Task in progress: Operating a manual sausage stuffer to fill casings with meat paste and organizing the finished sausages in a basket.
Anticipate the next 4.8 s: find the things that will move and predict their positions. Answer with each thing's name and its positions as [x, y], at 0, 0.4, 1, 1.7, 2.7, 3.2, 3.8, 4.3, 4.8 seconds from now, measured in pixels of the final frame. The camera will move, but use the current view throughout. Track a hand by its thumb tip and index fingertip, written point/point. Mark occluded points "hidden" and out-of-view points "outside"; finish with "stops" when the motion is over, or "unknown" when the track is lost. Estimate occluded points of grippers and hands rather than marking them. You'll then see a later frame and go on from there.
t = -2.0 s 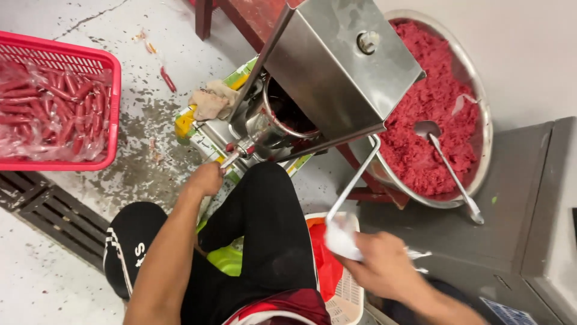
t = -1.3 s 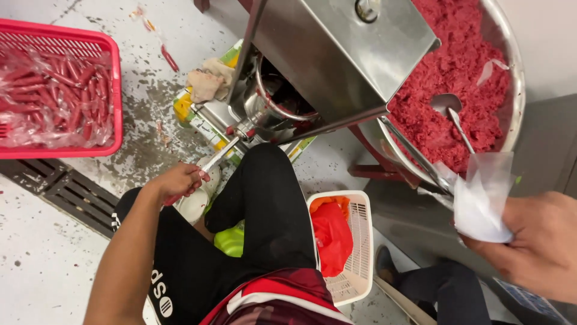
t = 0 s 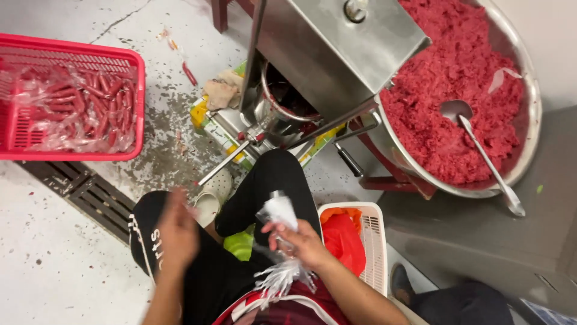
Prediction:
metal crank handle with black grip: [341, 144] [341, 144] [341, 144] [341, 144] hidden hidden [353, 180] [333, 160] [333, 160]
bundle of clear plastic casings: [282, 242] [263, 247] [309, 244] [344, 222] hidden hidden [348, 233] [344, 233] [256, 222]
clear sausage casing for red meat paste: hidden [243, 234] [179, 189] [200, 184] [229, 162] [195, 193] [155, 150] [239, 135] [200, 177]
left hand: [188, 210]/[185, 189] [233, 224]/[237, 202] [182, 185]/[178, 179] [204, 186]/[200, 183] [229, 163]/[227, 169] [213, 178]/[215, 186] [156, 152]/[142, 146] [244, 138]/[247, 129] [201, 202]/[195, 192]
right hand: [279, 226]/[267, 230] [256, 240]/[255, 249] [303, 232]/[302, 238] [335, 207]/[336, 222] unknown

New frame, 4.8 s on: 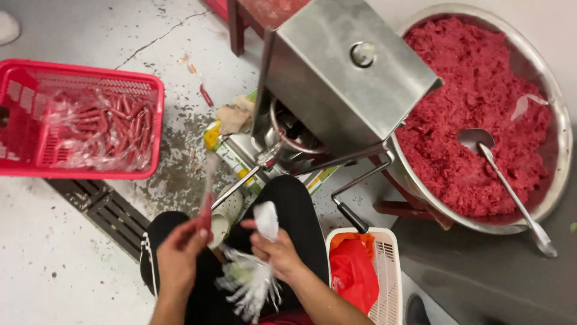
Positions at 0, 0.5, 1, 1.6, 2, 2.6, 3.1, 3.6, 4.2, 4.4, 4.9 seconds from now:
bundle of clear plastic casings: [260, 255] [231, 277] [256, 268] [220, 286] [223, 297] [219, 314] [227, 314] [286, 273] [239, 295] [245, 294] [250, 316]
clear sausage casing for red meat paste: [206, 206] [197, 262] [203, 264] [202, 291] [206, 302] [198, 322] [213, 318] [203, 306] [208, 313] [210, 316] [222, 319]
left hand: [206, 231]/[201, 220] [206, 277]/[200, 256] [209, 265]/[210, 256] [211, 288]/[209, 290] [216, 306]/[214, 302] [202, 323]/[208, 317] [219, 316]/[213, 322] [199, 313]/[203, 313] [207, 315]/[211, 308] [210, 320]/[215, 305] [216, 319]/outside
right hand: [255, 240]/[248, 227] [215, 274]/[226, 276] [233, 276]/[235, 264] [215, 303]/[209, 288] [213, 315]/[210, 305] outside/[225, 316] outside [272, 287]/[287, 282] [222, 319]/[229, 313] [228, 316]/[235, 313] [238, 314]/[238, 315]

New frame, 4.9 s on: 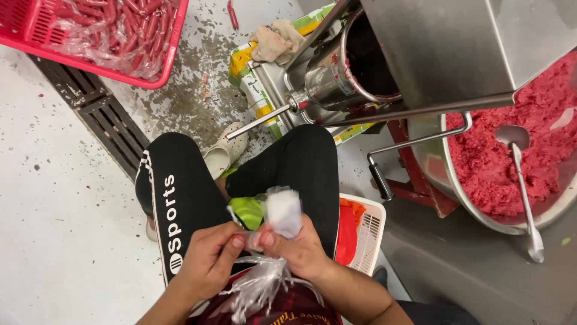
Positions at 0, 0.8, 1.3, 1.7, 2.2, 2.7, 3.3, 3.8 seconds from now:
bundle of clear plastic casings: [275, 244] [251, 240] [271, 250] [251, 233] [250, 205] [241, 205] [305, 185] [327, 206]
clear sausage casing for red meat paste: [246, 240] [236, 253] [227, 245] [226, 246] [224, 216] [220, 215] [212, 149] [222, 140]
left hand: [242, 238]/[248, 248] [239, 248]/[238, 264] [220, 237]/[219, 261] [226, 235]/[223, 258] [222, 209]/[227, 223] [226, 219]/[242, 226] [215, 150]/[209, 148] [225, 140]/[220, 143]
right hand: [265, 238]/[260, 240] [250, 260]/[247, 252] [257, 258]/[253, 243] [235, 263]/[235, 248] [229, 229]/[240, 223] [231, 220]/[245, 223] [300, 172]/[294, 185] [323, 192]/[316, 203]

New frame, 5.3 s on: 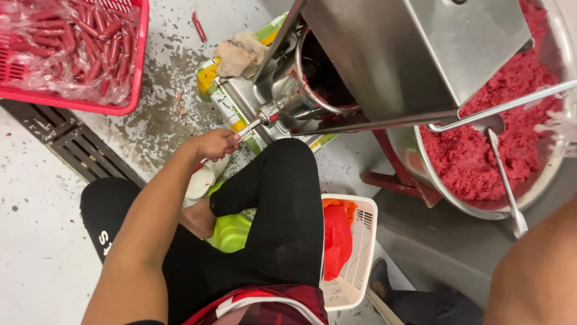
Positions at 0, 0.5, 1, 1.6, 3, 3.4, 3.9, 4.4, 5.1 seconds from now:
bundle of clear plastic casings: hidden hidden hidden [313, 248] [266, 246] [263, 247] [256, 249] [255, 250] [312, 263]
clear sausage casing for red meat paste: [221, 148] [211, 156] [162, 168] hidden hidden hidden hidden hidden hidden
clear sausage casing for red meat paste: hidden hidden hidden hidden [247, 218] [243, 218] [237, 223] [229, 219] [182, 179]
left hand: [239, 135]/[236, 148] [236, 136]/[233, 149] [192, 158]/[188, 161] [264, 212]/[276, 211] [237, 224]/[249, 203] [236, 225]/[247, 208] [226, 225]/[243, 219] [220, 227]/[235, 208] [190, 167]/[180, 163]

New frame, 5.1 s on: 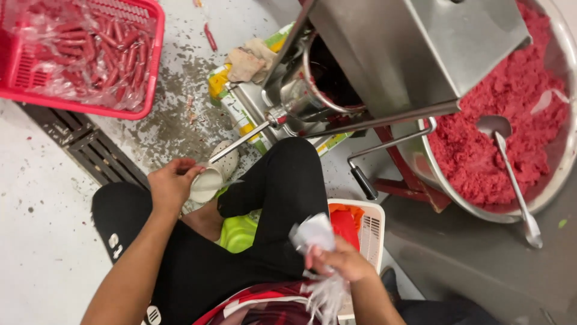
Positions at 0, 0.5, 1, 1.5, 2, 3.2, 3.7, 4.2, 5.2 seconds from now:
metal crank handle with black grip: [359, 156] [359, 156] [359, 156] [359, 156] [359, 156] [423, 166] [465, 147] [517, 125] [368, 190]
bundle of clear plastic casings: [321, 258] [341, 250] [351, 232] [343, 232] [350, 221] hidden hidden [572, 178] [297, 247]
clear sausage casing for red meat paste: [195, 177] [201, 169] [194, 173] [198, 171] [207, 163] [221, 156] [202, 166] [209, 158] hidden
left hand: [202, 166]/[193, 162] [208, 166]/[203, 159] [198, 168]/[195, 159] [200, 164]/[195, 157] [213, 164]/[209, 154] [233, 149]/[232, 158] [220, 158]/[216, 167] [217, 154]/[206, 169] [284, 223]/[294, 212]
right hand: [314, 251]/[309, 267] [339, 233]/[331, 248] [351, 216]/[339, 227] [338, 214]/[328, 227] [349, 204]/[341, 214] [483, 121]/[488, 120] unknown

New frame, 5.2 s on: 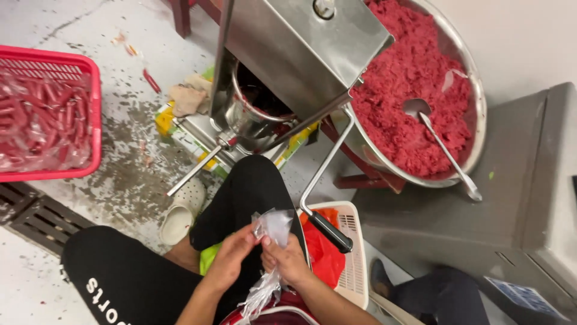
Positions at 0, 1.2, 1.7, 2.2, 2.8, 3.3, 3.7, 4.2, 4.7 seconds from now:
metal crank handle with black grip: [316, 181] [316, 181] [316, 181] [408, 130] [326, 159] [307, 170] [304, 175] [331, 132] [341, 133]
bundle of clear plastic casings: [270, 255] [284, 250] [312, 243] [472, 174] [331, 181] [315, 210] [315, 216] [336, 162] [274, 228]
clear sausage casing for red meat paste: [259, 227] [148, 205] [168, 197] [185, 177] [179, 191] [166, 204] [159, 209] [175, 193] hidden
left hand: [253, 235]/[262, 223] [156, 201]/[144, 198] [182, 189]/[173, 195] [186, 186]/[184, 185] [198, 174]/[198, 184] [185, 183]/[186, 194] [182, 188]/[177, 199] [178, 204]/[173, 210] [153, 200]/[158, 173]
right hand: [264, 237]/[268, 249] [277, 237]/[273, 246] [331, 228]/[307, 227] [478, 160]/[464, 163] [329, 170]/[333, 175] [314, 193]/[322, 210] [314, 200]/[322, 214] [342, 146]/[340, 159] [275, 198]/[266, 202]

